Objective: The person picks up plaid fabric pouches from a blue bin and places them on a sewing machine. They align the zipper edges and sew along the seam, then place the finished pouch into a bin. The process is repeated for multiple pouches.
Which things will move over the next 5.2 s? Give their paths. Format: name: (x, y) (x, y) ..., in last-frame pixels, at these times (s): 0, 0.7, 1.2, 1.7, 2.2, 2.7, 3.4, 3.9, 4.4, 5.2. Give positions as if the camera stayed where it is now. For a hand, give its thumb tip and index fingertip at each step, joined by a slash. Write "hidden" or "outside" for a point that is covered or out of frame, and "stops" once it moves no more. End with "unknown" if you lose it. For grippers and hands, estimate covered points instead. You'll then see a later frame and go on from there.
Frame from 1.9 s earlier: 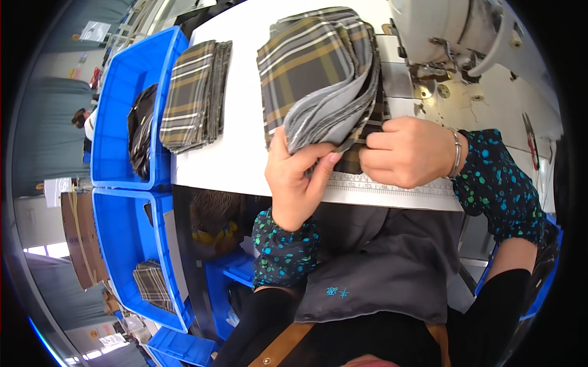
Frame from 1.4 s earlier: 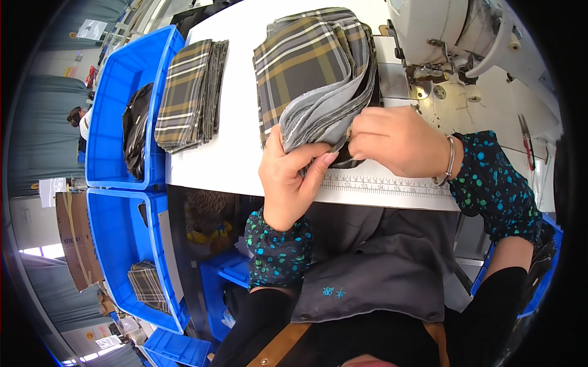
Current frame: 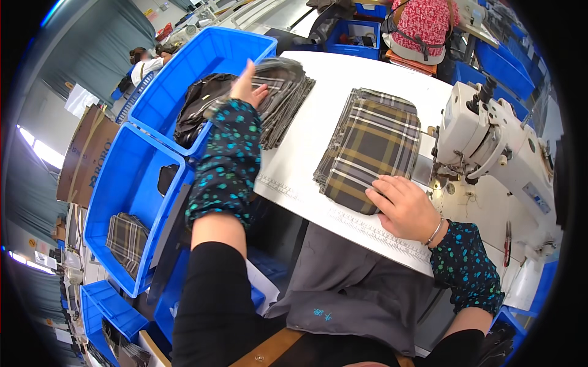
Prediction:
bundle of plaid fabric panels: (273, 81) (286, 70) stops
bundle of plaid fabric panels: (372, 149) (379, 159) (223, 169) (136, 220) (131, 229) stops
single plaid fabric panel: hidden hidden hidden hidden hidden hidden (279, 79) (352, 176) (369, 183) (364, 182)
left hand: (251, 64)/(229, 74) (378, 152)/(359, 144) (227, 154)/(227, 127) (141, 236)/(134, 244) (199, 166)/(183, 134) (296, 105)/(288, 87) (280, 98)/(273, 98) (383, 172)/(385, 172) (295, 109)/(283, 85) (194, 100)/(188, 106)
right hand: (384, 210)/(372, 192) (388, 213)/(374, 201) (412, 224)/(404, 204) (443, 257)/(454, 233) (432, 262)/(450, 236) (430, 273)/(450, 248) (424, 277)/(446, 253) (366, 257)/(377, 228) (375, 246)/(386, 224) (382, 237)/(387, 220)

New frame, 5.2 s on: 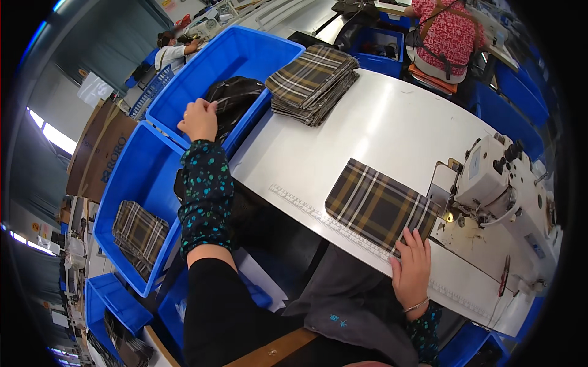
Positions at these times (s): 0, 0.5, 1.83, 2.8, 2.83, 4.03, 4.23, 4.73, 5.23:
single plaid fabric panel: (381, 206) (381, 206) (381, 206) hidden hidden (367, 241) (367, 242) (366, 249) (366, 251)
dark zippered pouch piece: (231, 103) (351, 235) (389, 297) (400, 221) (398, 212) (396, 210) (396, 210) (394, 216) (394, 217)
left hand: (214, 103)/(207, 108) (278, 208)/(271, 207) (339, 289)/(330, 286) (305, 227)/(306, 215) (307, 221)/(309, 210) (424, 204)/(428, 192) (424, 205)/(425, 195) stops
right hand: (392, 260)/(399, 245) (386, 283)/(402, 255) (424, 307)/(425, 306) (429, 285)/(433, 277) (427, 275)/(430, 267) (414, 260)/(415, 250) (421, 253)/(422, 243) stops

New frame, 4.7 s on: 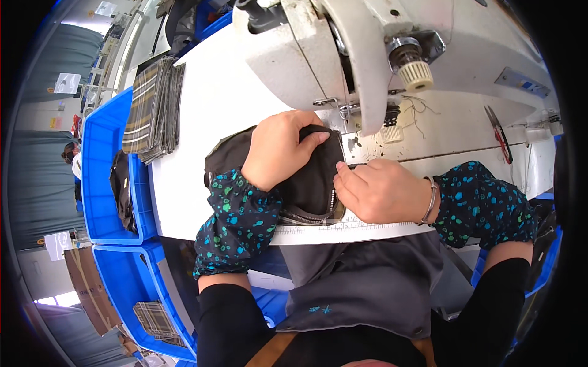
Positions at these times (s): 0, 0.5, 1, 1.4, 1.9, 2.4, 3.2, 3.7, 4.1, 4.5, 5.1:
single plaid fabric panel: (299, 220) (300, 221) (301, 221) (306, 209) (310, 200) (313, 196) (249, 189) (251, 193) (251, 178) (251, 178) (250, 171)
dark zippered pouch piece: (283, 179) (285, 180) (283, 178) (282, 163) (281, 154) (279, 149) (283, 146) (279, 145) (274, 133) (273, 133) (268, 125)
left hand: (322, 136)/(316, 130) (323, 132)/(318, 124) (324, 133)/(315, 128) (328, 120)/(321, 112) (336, 109)/(332, 101) (329, 142)/(321, 121) (331, 182)/(344, 162) (338, 183)/(350, 158) (338, 155)/(348, 136) (337, 157)/(349, 140) (339, 143)/(343, 126)
right hand: (353, 190)/(345, 177) (351, 191)/(346, 176) (350, 191)/(344, 176) (358, 177)/(352, 164) (362, 170)/(356, 156) (361, 168)/(355, 154) (364, 201)/(363, 187) (364, 198)/(365, 185) (363, 178)/(365, 165) (363, 184)/(361, 166) (363, 168)/(355, 148)

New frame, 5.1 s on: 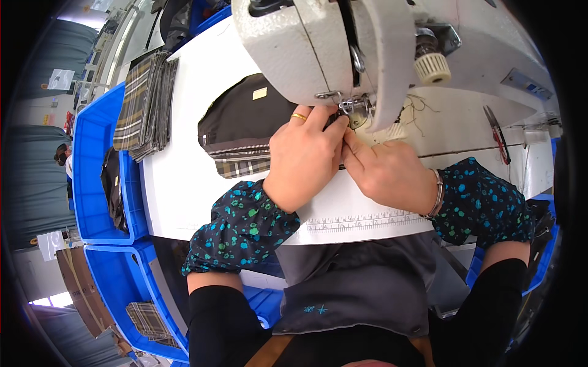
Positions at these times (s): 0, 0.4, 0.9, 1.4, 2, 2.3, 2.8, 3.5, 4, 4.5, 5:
single plaid fabric panel: (243, 168) (239, 172) (242, 169) (241, 172) (290, 200) (289, 198) (297, 205) (309, 207) (329, 181) (331, 179) (323, 138)
dark zippered pouch piece: (262, 121) (261, 126) (259, 123) (256, 126) (258, 142) (257, 144) (271, 163) (280, 170) (292, 188) (291, 186) (290, 182)
left hand: (335, 139)/(339, 123) (327, 158)/(334, 142) (324, 156)/(340, 137) (325, 146)/(339, 126) (326, 136)/(338, 118) (324, 139)/(335, 122) (325, 137)/(337, 121) (331, 138)/(338, 116) (311, 134)/(302, 132) (321, 167)/(339, 147) (330, 196)/(350, 165)
right hand: (360, 166)/(352, 145) (358, 177)/(351, 160) (357, 181)/(351, 163) (355, 165)/(351, 150) (355, 159)/(352, 148) (353, 163)/(346, 148) (350, 173)/(334, 150) (355, 166)/(343, 147) (359, 155)/(356, 144) (353, 202)/(362, 198) (357, 232)/(361, 219)

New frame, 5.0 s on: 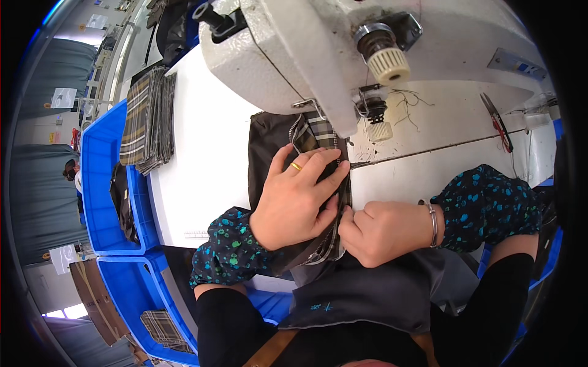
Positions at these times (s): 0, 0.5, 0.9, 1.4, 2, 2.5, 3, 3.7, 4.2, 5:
single plaid fabric panel: (320, 142) (323, 213) (328, 179) (308, 167) (306, 146) (304, 149) (305, 145) (303, 123) (314, 155) (311, 161)
dark zippered pouch piece: (289, 188) (289, 175) (291, 178) (277, 157) (266, 153) (262, 153) (266, 155) (257, 129) (260, 126) (263, 128)
left hand: (329, 199)/(347, 167) (328, 168)/(338, 142) (317, 171)/(325, 146) (246, 120)/(235, 119) (314, 198)/(323, 182) (321, 202)/(330, 188) (333, 196)/(344, 187) (330, 149)/(337, 139) (296, 166)/(307, 145) (310, 157)/(296, 153)
right hand: (359, 233)/(362, 220) (357, 216)/(354, 199) (356, 200)/(359, 187) (354, 213)/(362, 207) (357, 208)/(352, 198) (361, 217)/(363, 206) (366, 220)/(362, 200) (359, 176)/(360, 168) (360, 178)/(356, 161) (355, 177)/(354, 169)

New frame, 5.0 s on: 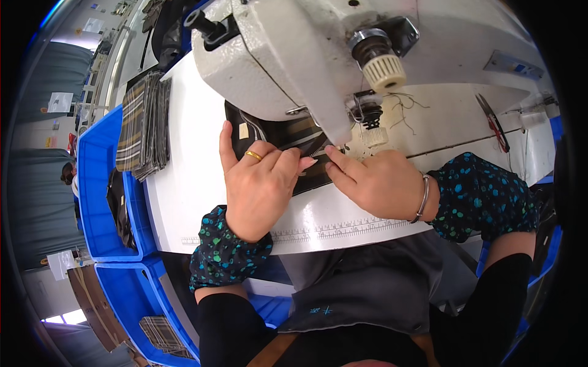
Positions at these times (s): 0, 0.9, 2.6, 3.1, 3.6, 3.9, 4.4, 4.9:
single plaid fabric panel: (308, 165) (319, 157) (295, 150) (305, 170) (318, 178) (318, 179) hidden hidden
dark zippered pouch piece: (259, 133) (251, 131) (259, 112) (251, 115) (260, 119) (264, 114) (252, 125) (252, 138)
left hand: (307, 162)/(293, 157) (296, 168)/(306, 156) (319, 151)/(331, 133) (301, 147)/(309, 129) (316, 164)/(328, 138) (315, 165)/(328, 138) (319, 154)/(329, 129) (318, 153)/(328, 128)
right hand: (352, 181)/(351, 172) (390, 134)/(394, 131) (353, 169)/(340, 155) (353, 167)/(335, 145) (353, 174)/(339, 156) (354, 174)/(341, 159) (353, 164)/(345, 152) (353, 156)/(348, 149)

